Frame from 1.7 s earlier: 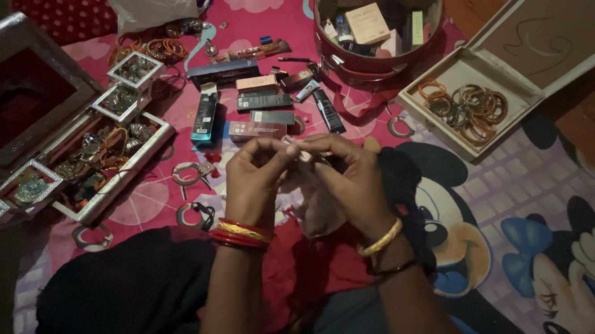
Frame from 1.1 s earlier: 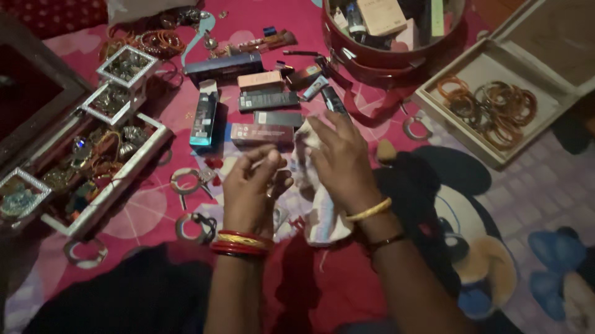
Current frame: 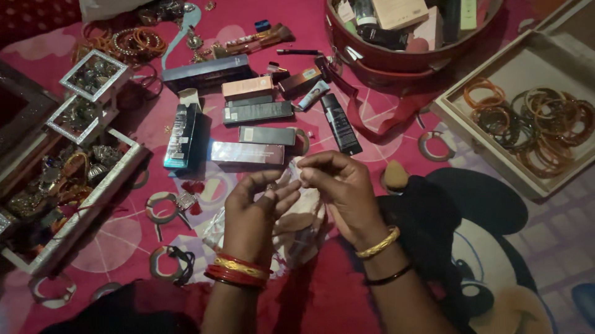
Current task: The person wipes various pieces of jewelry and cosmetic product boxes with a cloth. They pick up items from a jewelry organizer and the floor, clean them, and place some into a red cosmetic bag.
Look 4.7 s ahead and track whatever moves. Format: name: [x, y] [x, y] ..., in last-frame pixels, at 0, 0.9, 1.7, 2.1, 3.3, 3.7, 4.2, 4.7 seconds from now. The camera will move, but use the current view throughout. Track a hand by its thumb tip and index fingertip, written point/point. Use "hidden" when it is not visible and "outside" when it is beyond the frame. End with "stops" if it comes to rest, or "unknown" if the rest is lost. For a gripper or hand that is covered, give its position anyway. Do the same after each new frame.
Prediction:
small gold earring: [274, 187] [292, 179] [288, 174] [289, 173] [289, 171] [288, 175] [213, 183] [83, 154]
left hand: [273, 190]/[277, 174] [285, 188]/[283, 170] [280, 184]/[276, 169] [281, 184]/[277, 169] [286, 183]/[281, 164] [248, 180]/[257, 169] [170, 197]/[158, 175] [114, 182]/[71, 164]
right hand: [307, 172]/[303, 161] [299, 182]/[297, 169] [303, 183]/[301, 174] [304, 182]/[301, 174] [301, 178]/[299, 163] [296, 177]/[293, 165] [219, 185]/[221, 175] [81, 154]/[91, 149]

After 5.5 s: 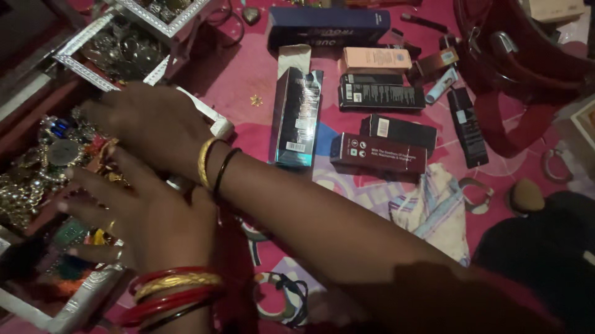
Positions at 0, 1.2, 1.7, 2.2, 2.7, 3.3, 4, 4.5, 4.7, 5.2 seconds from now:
white striped cloth: [432, 213] [432, 213] [432, 213] [432, 213] [417, 245] [412, 245] [399, 251] [402, 249] [398, 246] [397, 247]
small gold earring: [256, 100] hidden [285, 140] [366, 182] [374, 209] [364, 203] [353, 197] stops
left hand: [204, 188]/[111, 153] [271, 184]/[245, 156] [276, 153]/[281, 140] [368, 189]/[364, 192] [378, 218]/[372, 203] [365, 204]/[366, 196] [353, 198]/[355, 193] stops
right hand: [117, 132]/[86, 108] [253, 102]/[250, 100] [301, 140]/[293, 130] [418, 197]/[409, 166] [439, 198]/[432, 181] [408, 210]/[410, 201] [401, 223]/[397, 213] [403, 218]/[395, 199] [411, 208]/[402, 190] [410, 210]/[396, 194]

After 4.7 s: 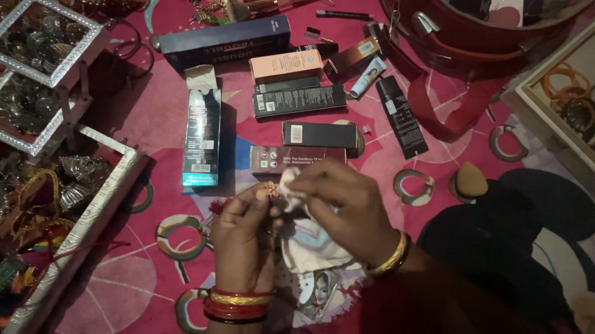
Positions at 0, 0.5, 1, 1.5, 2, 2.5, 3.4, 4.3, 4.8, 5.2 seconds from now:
small gold earring: [271, 189] [269, 190] [269, 190] [269, 191] [270, 192] [271, 191] [274, 193] [283, 191] [289, 189] [290, 189]
left hand: [262, 196]/[267, 188] [258, 195]/[262, 187] [256, 198]/[258, 187] [255, 197]/[261, 184] [260, 194]/[265, 189] [256, 190]/[261, 189] [275, 197]/[273, 181] [285, 199]/[284, 196] [284, 195]/[283, 192] [287, 205]/[285, 188]
right hand: [309, 199]/[293, 184] [306, 202]/[288, 189] [294, 210]/[272, 196] [301, 214]/[269, 194] [311, 197]/[289, 170] [323, 184]/[302, 171] [310, 209]/[294, 198] [310, 199]/[296, 183] [307, 194]/[302, 184] [307, 198]/[304, 184]

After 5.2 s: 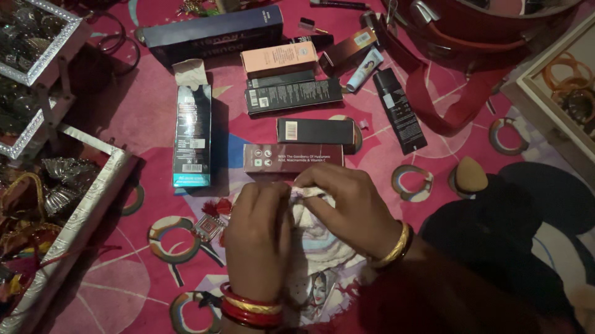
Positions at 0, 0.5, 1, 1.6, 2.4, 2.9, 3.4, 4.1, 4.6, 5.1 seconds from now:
white striped cloth: [318, 237] [322, 225] [317, 227] [323, 230] [311, 178] [311, 178] [311, 178] [300, 216] [316, 199] [354, 206]
small gold earring: [288, 189] [289, 189] [291, 189] [296, 192] [201, 191] [82, 163] [74, 138] hidden hidden hidden
square silver earring with red tassels: [208, 226] [208, 226] [208, 226] [208, 226] [208, 226] hidden hidden [212, 209] [244, 205] [262, 190]
left hand: [285, 205]/[282, 188] [280, 195]/[276, 191] [284, 191]/[284, 186] [282, 195]/[286, 190] [139, 216]/[109, 188] [109, 196]/[47, 150] [115, 194]/[65, 147] [203, 211]/[184, 209] [224, 209]/[228, 206] [257, 200]/[261, 182]
right hand: [306, 198]/[302, 183] [314, 179]/[308, 160] [310, 182]/[309, 170] [313, 176]/[306, 167] [207, 193]/[201, 188] [87, 161]/[85, 153] [81, 139]/[74, 131] [312, 201]/[311, 165] [341, 158]/[343, 126] [274, 203]/[262, 191]

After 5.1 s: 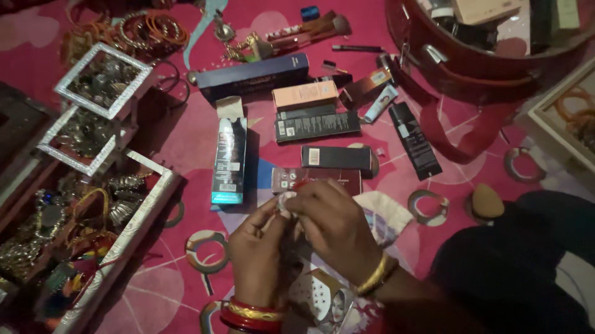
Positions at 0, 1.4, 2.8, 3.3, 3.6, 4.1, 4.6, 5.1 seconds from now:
white striped cloth: [372, 215] [338, 229] [340, 242] [328, 244] [331, 233] [335, 239] [343, 251] [332, 255]
square silver earring with red tassels: [289, 202] [303, 204] [310, 205] [306, 209] [300, 195] [308, 200] [321, 206] [299, 202]
left hand: [286, 209]/[289, 194] [294, 210]/[294, 190] [297, 210]/[301, 191] [297, 210]/[300, 187] [289, 205]/[289, 187] [298, 203]/[301, 184] [298, 210]/[301, 190] [295, 207]/[289, 192]
right hand: [302, 210]/[292, 199] [314, 196]/[309, 183] [327, 191]/[319, 179] [320, 204]/[304, 184] [324, 195]/[309, 173] [328, 187]/[307, 171] [321, 194]/[305, 189] [311, 202]/[296, 190]

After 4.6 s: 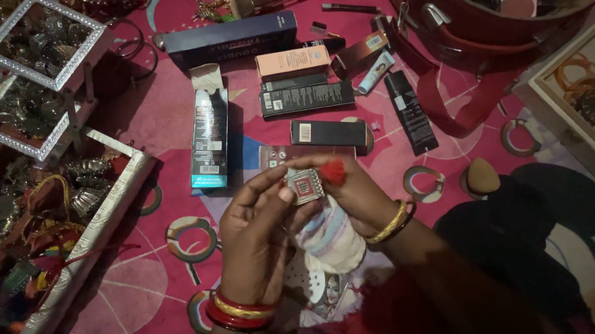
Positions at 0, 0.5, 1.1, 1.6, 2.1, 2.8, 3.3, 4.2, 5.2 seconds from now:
white striped cloth: [330, 234] [319, 240] [318, 236] [325, 237] [313, 234] [315, 234] [307, 236] [313, 224] [305, 239]
square silver earring with red tassels: [306, 186] [282, 183] [272, 187] [276, 192] [270, 187] [268, 181] [264, 182] [261, 179] [256, 177]
left hand: [281, 192]/[283, 170] [277, 189]/[270, 173] [250, 180]/[271, 176] [260, 182]/[284, 173] [272, 196]/[258, 159] [274, 195]/[257, 157] [269, 196]/[253, 161] [265, 200]/[246, 159] [263, 197]/[244, 156]
right hand: [307, 173]/[288, 168] [295, 184]/[278, 170] [295, 193]/[290, 181] [312, 203]/[307, 208] [298, 195]/[271, 174] [300, 193]/[278, 184] [299, 202]/[272, 188] [315, 177]/[291, 157] [299, 203]/[268, 182]

